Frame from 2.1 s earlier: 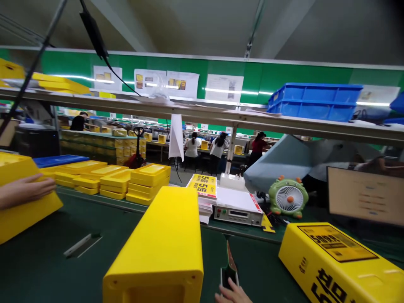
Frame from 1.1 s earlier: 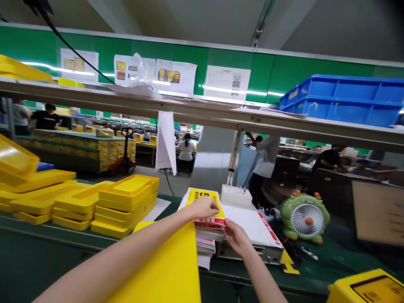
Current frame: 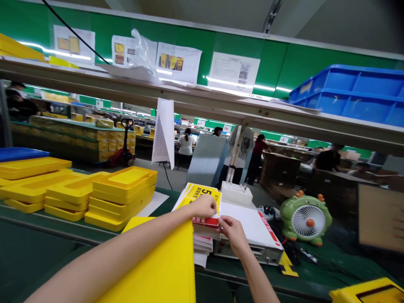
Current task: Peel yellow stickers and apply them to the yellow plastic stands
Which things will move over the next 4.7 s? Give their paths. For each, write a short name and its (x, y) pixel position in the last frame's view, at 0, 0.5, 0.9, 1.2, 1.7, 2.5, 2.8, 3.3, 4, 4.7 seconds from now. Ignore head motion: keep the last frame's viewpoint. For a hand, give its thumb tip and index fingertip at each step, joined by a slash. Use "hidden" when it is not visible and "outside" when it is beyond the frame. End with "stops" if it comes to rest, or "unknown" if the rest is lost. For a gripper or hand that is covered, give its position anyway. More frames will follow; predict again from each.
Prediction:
yellow printed sticker: (203, 207) (195, 176) (159, 177) (135, 242) (143, 288) (159, 293) outside outside (144, 299) (146, 300)
yellow printed sticker: (205, 192) (203, 183) (205, 195) stops
white backing sheet with red edge: (205, 206) (216, 212) (195, 230) stops
left hand: (220, 213)/(213, 213) (187, 147)/(187, 151) (125, 103)/(124, 124) unknown
right hand: (218, 217)/(217, 219) (230, 224)/(229, 228) (213, 221)/(221, 202) (166, 300)/(171, 271) outside/(148, 277) outside/(164, 284) outside/(143, 296) outside/(134, 301) outside/(141, 290) outside

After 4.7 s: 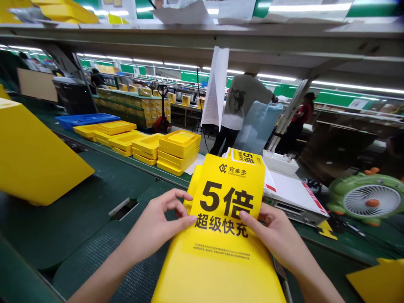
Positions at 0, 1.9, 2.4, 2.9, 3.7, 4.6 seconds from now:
yellow plastic stand: (218, 265) (206, 257) (229, 228) (212, 202) (222, 232) (222, 232)
yellow printed sticker: (226, 208) (210, 204) hidden hidden hidden hidden
yellow printed sticker: (247, 157) (247, 157) (247, 157) (247, 157) (256, 175) (269, 224)
white backing sheet with red edge: (266, 175) (266, 175) (266, 175) (266, 175) (306, 189) (325, 269)
left hand: (198, 215)/(190, 201) (199, 170)/(198, 166) (174, 197)/(187, 206) (179, 177)/(182, 179) (265, 213)/(288, 178) (280, 249)/(280, 233)

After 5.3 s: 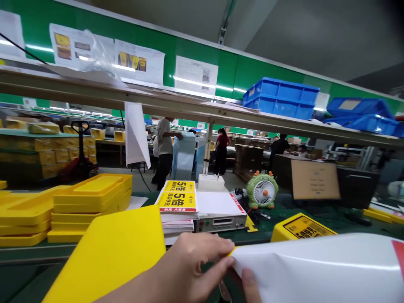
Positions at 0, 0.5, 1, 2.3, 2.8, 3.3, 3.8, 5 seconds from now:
yellow printed sticker: (235, 251) (166, 184) outside (133, 266) (135, 261) (135, 262) (135, 261) (130, 272)
white backing sheet with red edge: (232, 220) (229, 197) (219, 212) (198, 215) stops
left hand: (231, 267)/(244, 256) (131, 174)/(134, 171) outside outside/(53, 291) outside/(59, 292) (63, 299)/(59, 292) (64, 299)/(59, 291) outside/(45, 291)

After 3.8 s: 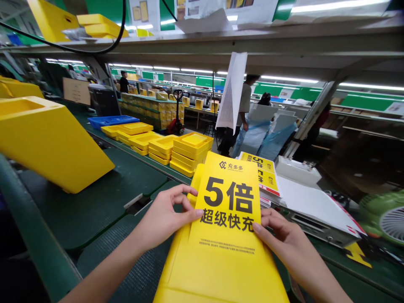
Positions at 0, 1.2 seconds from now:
left hand: (205, 209)/(196, 200) (194, 214)/(192, 196)
right hand: (254, 223)/(254, 235) (267, 251)/(254, 228)

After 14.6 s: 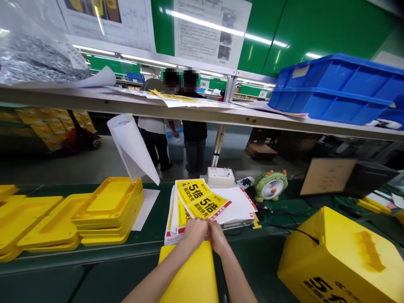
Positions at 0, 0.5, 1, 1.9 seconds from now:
yellow printed sticker: (207, 206) (214, 209) (195, 207) (208, 296)
white backing sheet with red edge: (202, 200) (209, 206) (209, 216) (191, 227)
left hand: (210, 226)/(206, 226) (206, 225)/(208, 220) (182, 196)/(182, 199) outside/(168, 283)
right hand: (207, 216)/(204, 222) (210, 220)/(207, 215) (220, 216)/(218, 220) outside/(216, 290)

